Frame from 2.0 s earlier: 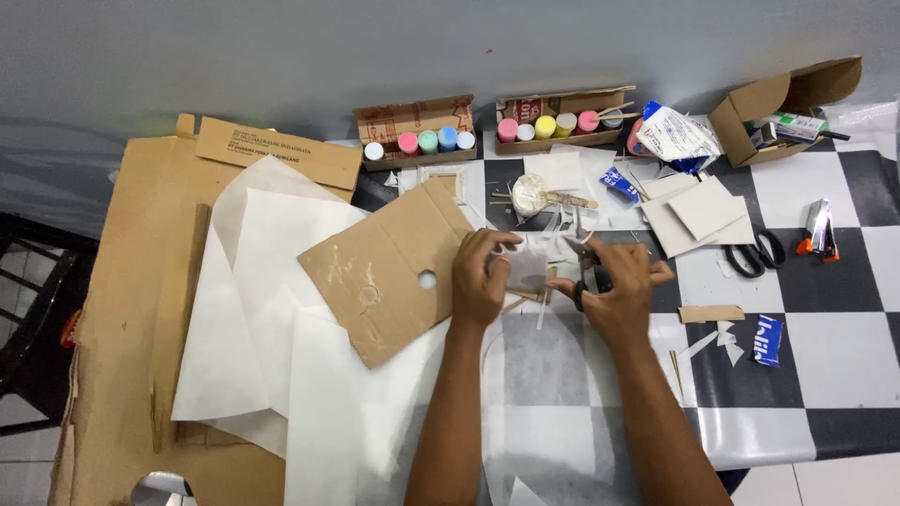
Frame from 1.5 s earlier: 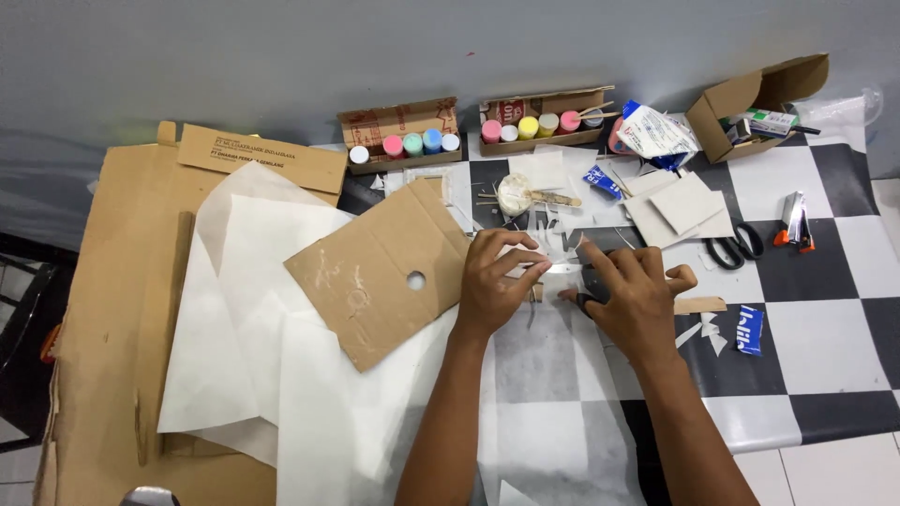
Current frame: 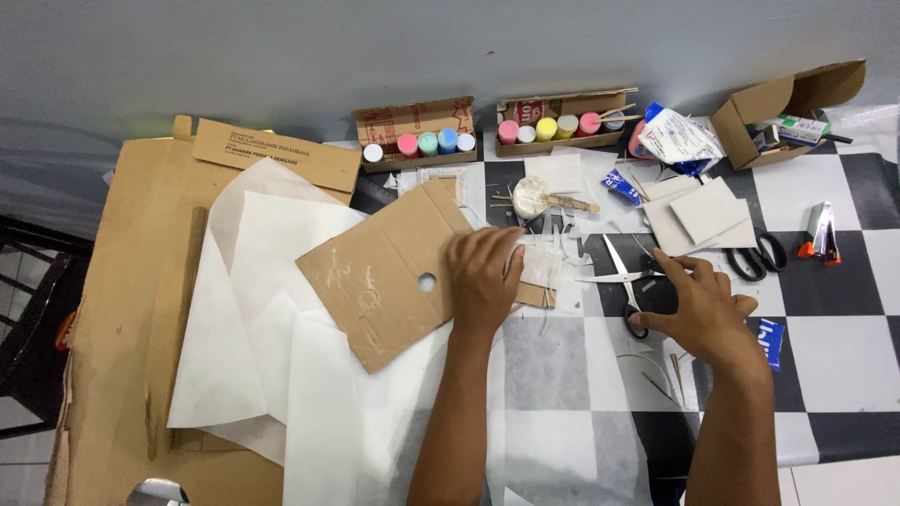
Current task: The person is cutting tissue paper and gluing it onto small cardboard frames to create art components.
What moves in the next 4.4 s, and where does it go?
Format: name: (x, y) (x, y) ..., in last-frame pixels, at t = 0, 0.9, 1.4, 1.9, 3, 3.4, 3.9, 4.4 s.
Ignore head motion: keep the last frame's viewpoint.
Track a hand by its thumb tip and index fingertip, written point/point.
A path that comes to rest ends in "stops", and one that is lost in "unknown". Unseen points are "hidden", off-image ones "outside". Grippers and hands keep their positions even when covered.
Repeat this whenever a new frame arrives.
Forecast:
small tissue-covered cardboard rectangle: (537, 263) (521, 240) (492, 239) (500, 230) (555, 260) (552, 252) (559, 246) (659, 230)
small rounded cardboard piece: (536, 294) (536, 294) (527, 282) (596, 236) stops
left hand: (521, 247)/(521, 231) (492, 229)/(489, 231) (452, 227)/(449, 223) (480, 232)/(471, 218) (495, 231)/(488, 227) (484, 248)/(476, 218) (485, 245)/(482, 218) (425, 213)/(420, 207)
right hand: (635, 319)/(654, 252) (604, 273)/(610, 268) (534, 302)/(537, 260) (589, 250)/(611, 229) (563, 267)/(577, 255) (560, 265)/(577, 248) (566, 256)/(580, 242) (673, 241)/(685, 233)

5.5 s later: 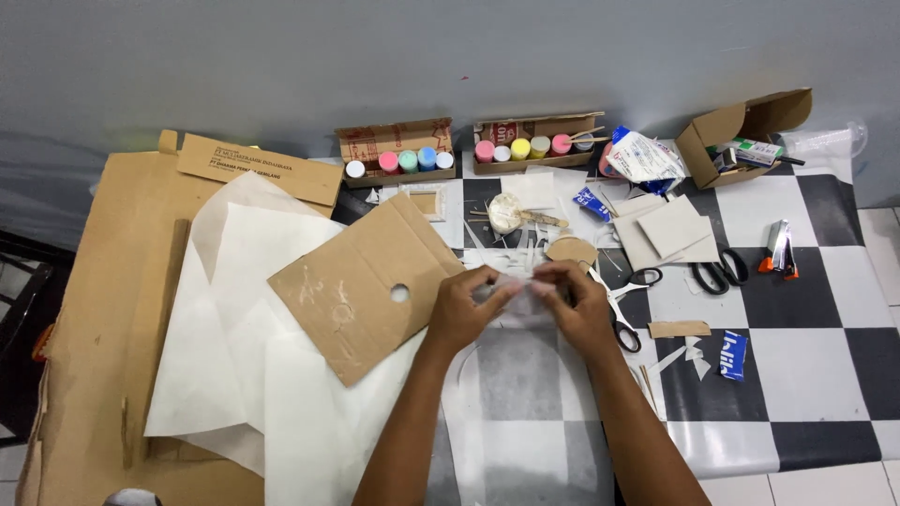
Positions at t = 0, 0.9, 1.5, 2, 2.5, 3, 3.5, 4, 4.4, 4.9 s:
small tissue-covered cardboard rectangle: (512, 292) (478, 256) (489, 286) (489, 280) (492, 277) (492, 277) (492, 273) (537, 293) (530, 314) (566, 284)
small white tissue square: hidden (645, 226) (504, 281) (499, 275) (500, 274) (510, 271) (626, 233) stops
small thin brown stick: (491, 317) (491, 317) (491, 317) (491, 317) (491, 317) (491, 317) (491, 317) (491, 317) (491, 317) (513, 279)
left hand: (520, 291)/(505, 290) (467, 260)/(473, 244) (465, 262)/(494, 262) (489, 269)/(485, 274) (491, 271)/(489, 273) (500, 278)/(497, 267) (489, 269)/(489, 268) (492, 266)/(500, 269) (395, 243)/(426, 233) (496, 324)/(487, 248)
right hand: (532, 288)/(535, 272) (675, 225)/(685, 222) (517, 262)/(525, 262) (521, 285)/(529, 269) (523, 283)/(528, 270) (531, 277)/(535, 271) (652, 248)/(704, 244) (533, 304)/(544, 291) (533, 318)/(541, 311) (571, 294)/(579, 288)

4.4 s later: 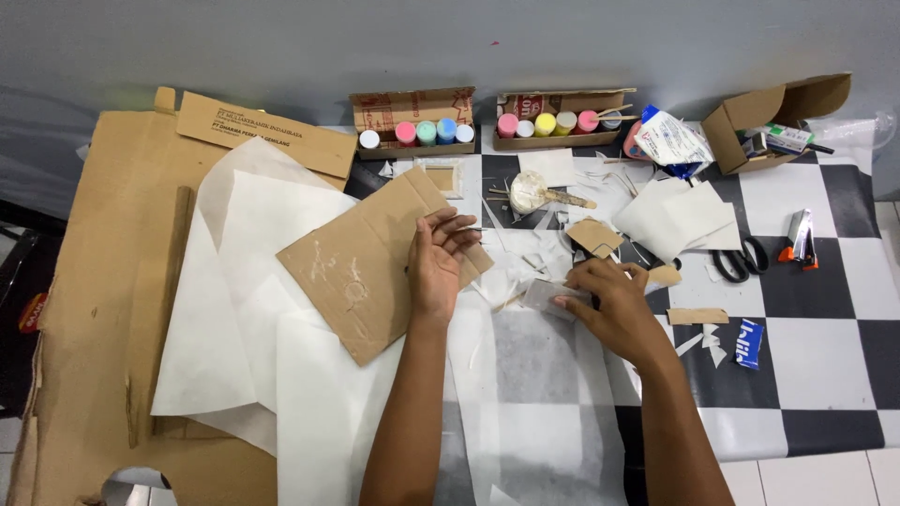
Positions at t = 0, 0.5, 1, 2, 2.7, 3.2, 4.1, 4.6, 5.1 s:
small tissue-covered cardboard rectangle: (554, 298) (601, 270) (564, 324) (554, 321) hidden hidden hidden hidden (576, 331)
translucent tissue paper sheet: (534, 389) (551, 366) (492, 277) (498, 309) (608, 289) (608, 302) (541, 346) (538, 347) (558, 365)
cardboard sheet with a round hole: (375, 264) (375, 264) (375, 264) (375, 264) (385, 260) (379, 246) (373, 236) stops
long white tissue sheet: (349, 408) (349, 408) (349, 408) (349, 408) (340, 410) (325, 380) (299, 360) (283, 306) (283, 306)
small thin brown stick: (508, 302) (539, 262) (454, 245) hidden (490, 347) (490, 347) hidden hidden hidden
left hand: (418, 220)/(450, 211) (528, 308)/(517, 229) (411, 228)/(400, 216) (409, 228)/(412, 226) (457, 388)/(415, 298) (407, 354)/(390, 290) (372, 310)/(313, 287) (369, 253)/(317, 214) (477, 331)/(485, 286)
right hand: (558, 303)/(565, 295) (606, 280)/(615, 274) (568, 330)/(576, 327) (556, 322)/(566, 320) (676, 311)/(686, 285) (676, 330)/(691, 339) (602, 330)/(602, 297) (592, 317)/(591, 317) (583, 335)/(584, 340)

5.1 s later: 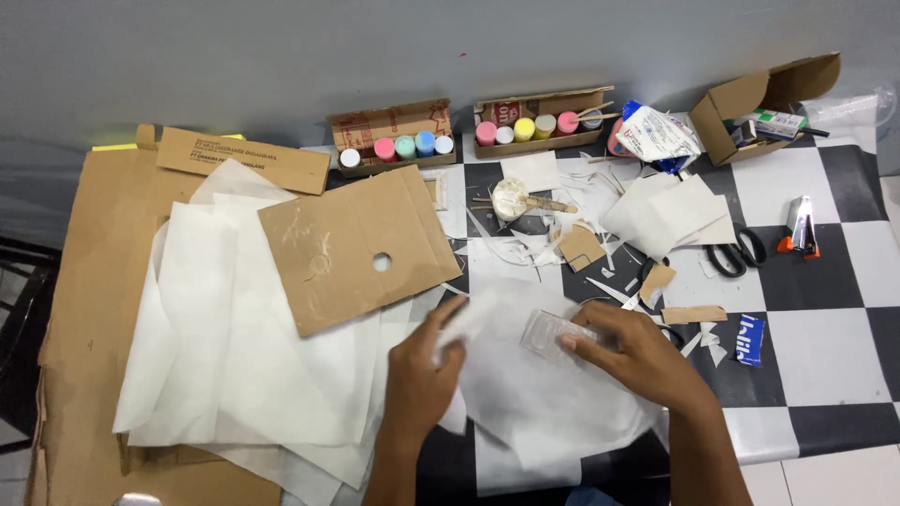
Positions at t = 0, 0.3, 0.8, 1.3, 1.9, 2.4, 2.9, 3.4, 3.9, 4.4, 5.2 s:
small tissue-covered cardboard rectangle: (555, 337) (556, 320) (540, 282) (540, 282) (540, 282) (540, 282) (540, 284) (552, 280) (598, 303) (611, 309) (561, 328)
translucent tissue paper sheet: (541, 372) (523, 369) (510, 334) (516, 331) (515, 332) (513, 333) (510, 339) (506, 342) (516, 355) (518, 355) (452, 340)
blue and white plastic pouch: (657, 136) (657, 136) (657, 136) (667, 104) (694, 105) (694, 115) stops
left hand: (457, 343)/(462, 298) (466, 358)/(423, 299) (413, 319)/(389, 296) (411, 318)/(401, 302) (412, 319)/(401, 302) (425, 318)/(397, 304) (412, 322)/(408, 310) (400, 323)/(349, 295) (396, 331)/(405, 325) (395, 317)/(397, 317) (322, 331)/(342, 328)
right hand: (564, 340)/(567, 345) (566, 326)/(578, 331) (633, 234)/(615, 215) (675, 156)/(683, 107) (686, 144)/(726, 103) (681, 162)/(700, 133) (544, 319)/(556, 270) (571, 290)/(564, 282) (613, 310)/(621, 307) (623, 317)/(637, 313) (577, 326)/(580, 329)

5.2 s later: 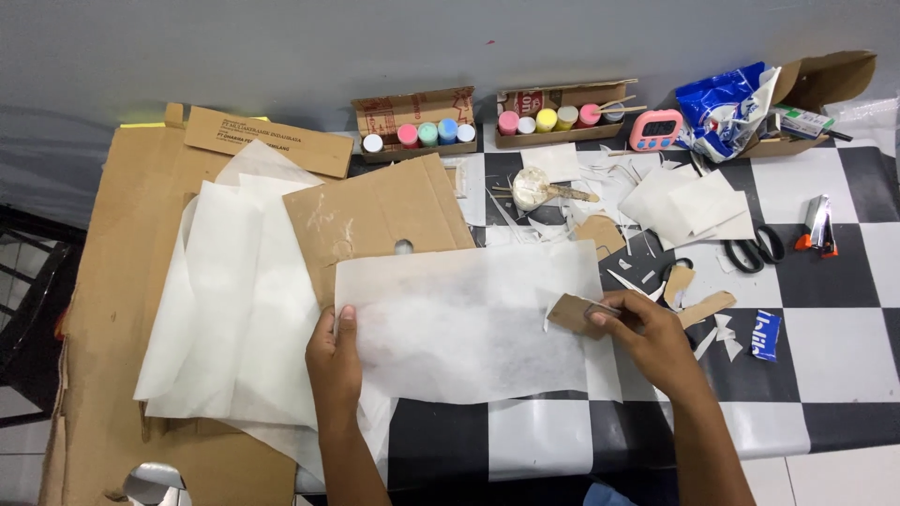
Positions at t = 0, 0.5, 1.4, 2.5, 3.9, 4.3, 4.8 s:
small tissue-covered cardboard rectangle: (579, 315) (664, 303) (654, 265) (471, 324) (470, 332) (471, 333) (450, 329)
translucent tissue paper sheet: (471, 322) (542, 342) (533, 335) (582, 328) (583, 330) (584, 330) (559, 310)
left hand: (345, 306)/(363, 306) (398, 339)/(414, 340) (406, 327)/(394, 342) (471, 328)/(475, 308) (473, 336)/(475, 315) (474, 337)/(474, 316) (450, 329)/(445, 308)
right hand: (595, 315)/(597, 318) (681, 306)/(682, 311) (675, 274)/(677, 274) (482, 335)/(503, 336) (483, 344)/(503, 346) (484, 345)/(504, 347) (493, 369)/(514, 402)

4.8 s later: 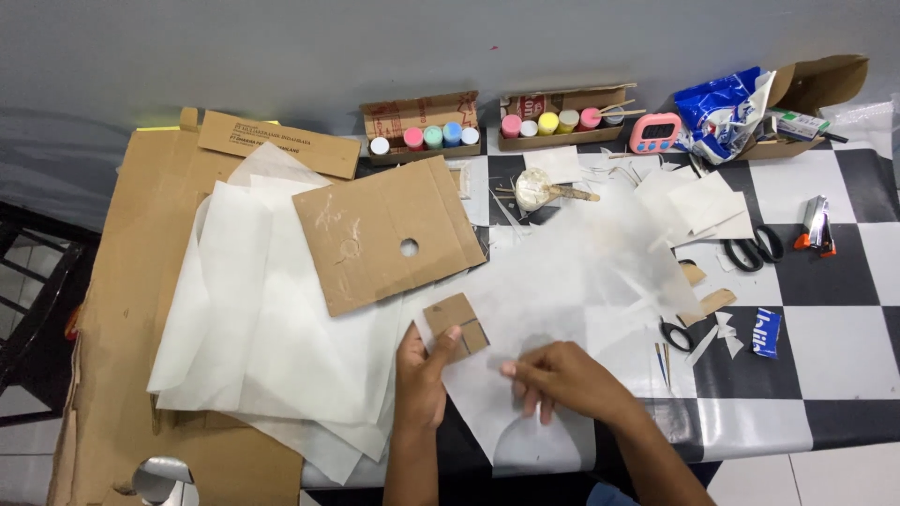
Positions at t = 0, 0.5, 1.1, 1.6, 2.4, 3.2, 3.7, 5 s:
small tissue-covered cardboard rectangle: (456, 327) (446, 369) (403, 401) (361, 391) (393, 374) (442, 358) (458, 344) (469, 341)
translucent tissue paper sheet: (562, 309) (529, 343) (497, 370) (470, 366) (449, 283) (458, 270) (458, 263) (462, 263)
left hand: (455, 327)/(450, 308) (441, 370)/(447, 347) (403, 406)/(412, 393) (359, 394)/(363, 376) (391, 377)/(369, 354) (440, 359)/(425, 337) (409, 334)/(451, 317) (461, 335)/(469, 325)
right hand: (497, 367)/(518, 401) (555, 348)/(573, 367) (585, 332)/(591, 302) (569, 342)/(582, 302) (511, 191)/(508, 163) (466, 385)/(451, 365) (479, 360)/(475, 351) (488, 357)/(485, 340)

